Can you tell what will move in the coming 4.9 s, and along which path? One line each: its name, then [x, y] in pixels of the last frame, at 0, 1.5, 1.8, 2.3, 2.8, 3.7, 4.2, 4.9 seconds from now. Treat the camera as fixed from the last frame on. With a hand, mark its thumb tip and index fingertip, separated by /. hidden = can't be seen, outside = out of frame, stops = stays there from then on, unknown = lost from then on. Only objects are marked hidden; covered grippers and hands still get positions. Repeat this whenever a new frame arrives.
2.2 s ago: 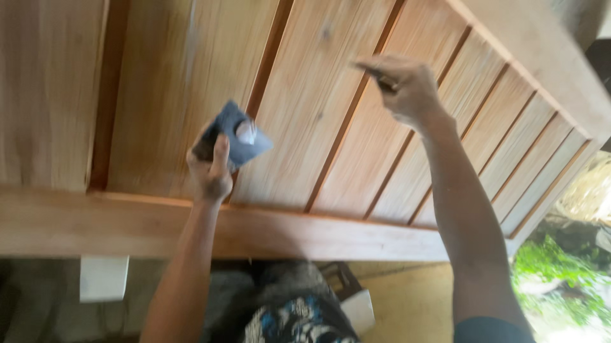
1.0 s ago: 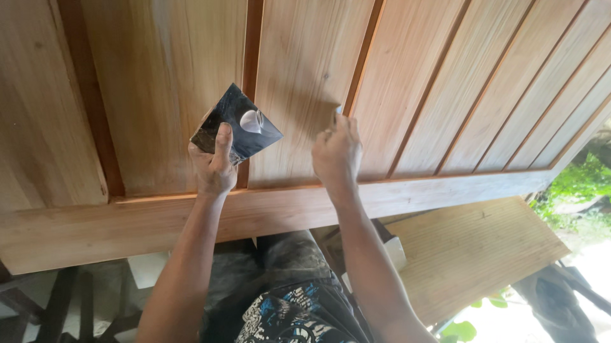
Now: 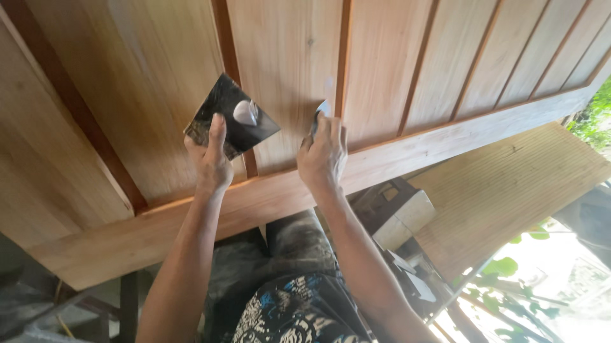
wide metal scraper with putty blob: [232, 119] [242, 107] [236, 115] [240, 111] [237, 113] [239, 114] [237, 109] [253, 171]
small metal putty scraper: [320, 116] [325, 104] [341, 141] [323, 97] [345, 129] [337, 136] [329, 75] [296, 180]
left hand: [220, 119]/[230, 122] [229, 107]/[237, 107] [225, 111]/[234, 112] [228, 112]/[235, 116] [226, 113]/[234, 113] [228, 112]/[235, 115] [223, 114]/[230, 104] [250, 178]/[247, 159]
right hand: [312, 140]/[322, 116] [319, 131]/[327, 108] [340, 139]/[338, 130] [329, 91]/[323, 96] [349, 130]/[349, 118] [343, 131]/[340, 126] [335, 72]/[335, 75] [317, 198]/[308, 192]

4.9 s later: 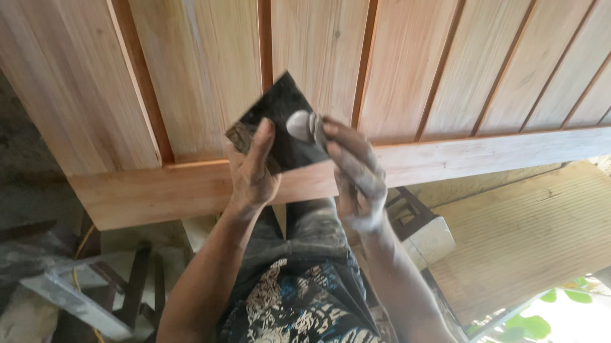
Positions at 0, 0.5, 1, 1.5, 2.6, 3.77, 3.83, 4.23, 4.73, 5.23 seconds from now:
wide metal scraper with putty blob: [280, 124] [163, 170] [161, 211] [41, 210] [32, 210] [44, 210] [45, 214] [41, 210] [45, 210] [22, 177]
small metal putty scraper: [322, 133] [255, 161] [188, 212] [89, 161] [124, 160] [78, 126] [116, 145] [94, 136] [99, 129] [244, 75]
left hand: [276, 129]/[277, 111] [151, 171]/[155, 155] [134, 215]/[152, 194] [28, 223]/[55, 221] [19, 224]/[58, 216] [26, 228]/[59, 217] [24, 231]/[57, 219] [38, 234]/[63, 213] [43, 229]/[69, 219] [15, 198]/[19, 188]
right hand: [338, 159]/[332, 144] [268, 187]/[249, 175] [219, 225]/[187, 234] [130, 167]/[87, 177] [151, 165]/[125, 172] [122, 135]/[85, 140] [120, 133]/[89, 139] [110, 133]/[88, 131] [127, 130]/[99, 134] [247, 67]/[256, 70]

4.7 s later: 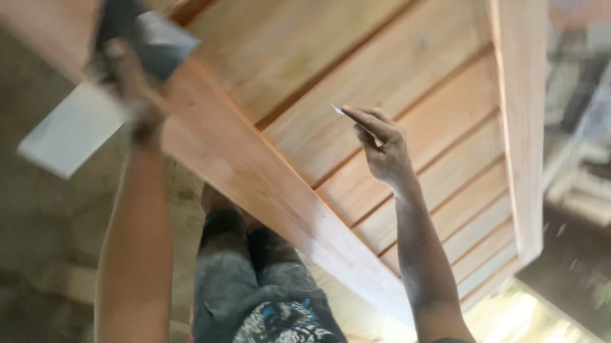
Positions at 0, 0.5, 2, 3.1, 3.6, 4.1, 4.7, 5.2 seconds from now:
wide metal scraper with putty blob: [148, 40] outside [226, 11] outside [369, 167] [394, 192] [386, 180] [406, 220]
small metal putty scraper: [346, 114] [397, 175] [422, 60] [408, 62] [429, 175] [455, 217] [391, 239] [436, 242]
left hand: [123, 49]/[140, 68] outside [217, 14]/[216, 1] [235, 1]/[231, 26] [361, 161]/[366, 155] [398, 184]/[400, 179] [396, 172]/[381, 163] [406, 216]/[405, 216]
right hand: [361, 138]/[349, 120] [419, 183]/[397, 177] [414, 83]/[416, 61] [416, 76]/[405, 63] [417, 195]/[439, 181] [440, 224]/[451, 214] [377, 254]/[382, 237] [416, 260]/[431, 245]

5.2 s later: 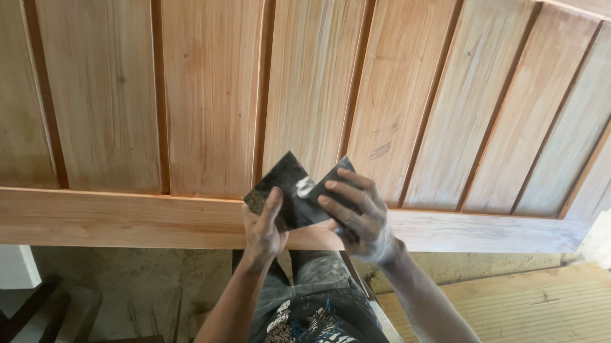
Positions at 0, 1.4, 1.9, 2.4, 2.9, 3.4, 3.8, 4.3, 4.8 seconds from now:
wide metal scraper with putty blob: [286, 193] [207, 83] [201, 79] [203, 75] [209, 77] [203, 70] [198, 61] [205, 64] [210, 75]
small metal putty scraper: [334, 186] outside outside outside outside outside outside outside outside
left hand: [277, 194]/[284, 190] [200, 84]/[205, 89] [201, 78]/[207, 68] [203, 74]/[212, 68] [208, 77]/[217, 73] [206, 68]/[213, 57] [201, 60]/[206, 46] [205, 67]/[210, 55] [211, 76]/[216, 62]
right hand: [324, 223]/[321, 199] outside outside outside outside outside outside outside outside

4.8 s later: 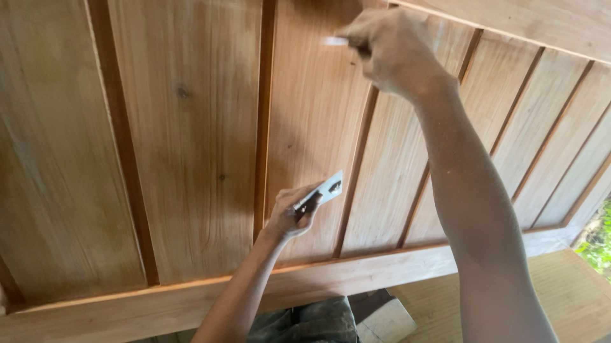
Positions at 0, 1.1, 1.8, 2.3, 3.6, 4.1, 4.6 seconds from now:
wide metal scraper with putty blob: [320, 193] [320, 192] [309, 203] [304, 193] [303, 186] [301, 187] [308, 191]
small metal putty scraper: [346, 42] [342, 8] [298, 87] [428, 32] [403, 183] [439, 144] [448, 54]
left hand: [320, 194]/[325, 180] [319, 195]/[325, 182] [309, 198]/[314, 189] [302, 192]/[306, 185] [299, 190]/[297, 195] [298, 189]/[298, 185] [303, 187]/[304, 183]
right hand: [358, 45]/[346, 32] [342, 1]/[346, 6] [313, 80]/[299, 76] [436, 36]/[415, 15] [400, 203]/[399, 176] [447, 143]/[425, 135] [447, 59]/[452, 52]

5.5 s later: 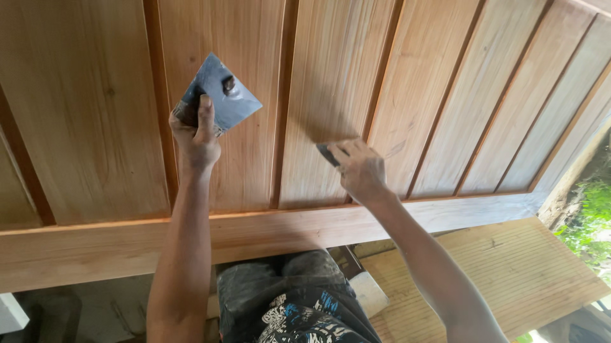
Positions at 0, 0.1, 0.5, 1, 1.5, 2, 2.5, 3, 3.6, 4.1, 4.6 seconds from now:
wide metal scraper with putty blob: [216, 97] [218, 99] [241, 131] [270, 145] [250, 169] [157, 162] [61, 144] [67, 119] [85, 105] [98, 99] [99, 96]
small metal putty scraper: [331, 154] [327, 162] [356, 93] [343, 158] [337, 163] [256, 153] [205, 102] [220, 48] outside outside outside
left hand: [208, 101]/[216, 108] [208, 108]/[211, 107] [230, 128]/[233, 122] [263, 140]/[268, 137] [243, 156]/[251, 163] [128, 161]/[146, 158] [49, 151]/[69, 144] [60, 132]/[84, 131] [76, 113]/[102, 124] [85, 105]/[108, 118] [87, 104]/[111, 116]
right hand: [338, 161]/[332, 148] [337, 169]/[329, 158] [363, 101]/[354, 88] [352, 160]/[343, 147] [333, 175]/[319, 166] [272, 176]/[235, 183] [234, 121]/[190, 121] [253, 72]/[204, 67] [257, 2]/outside outside outside

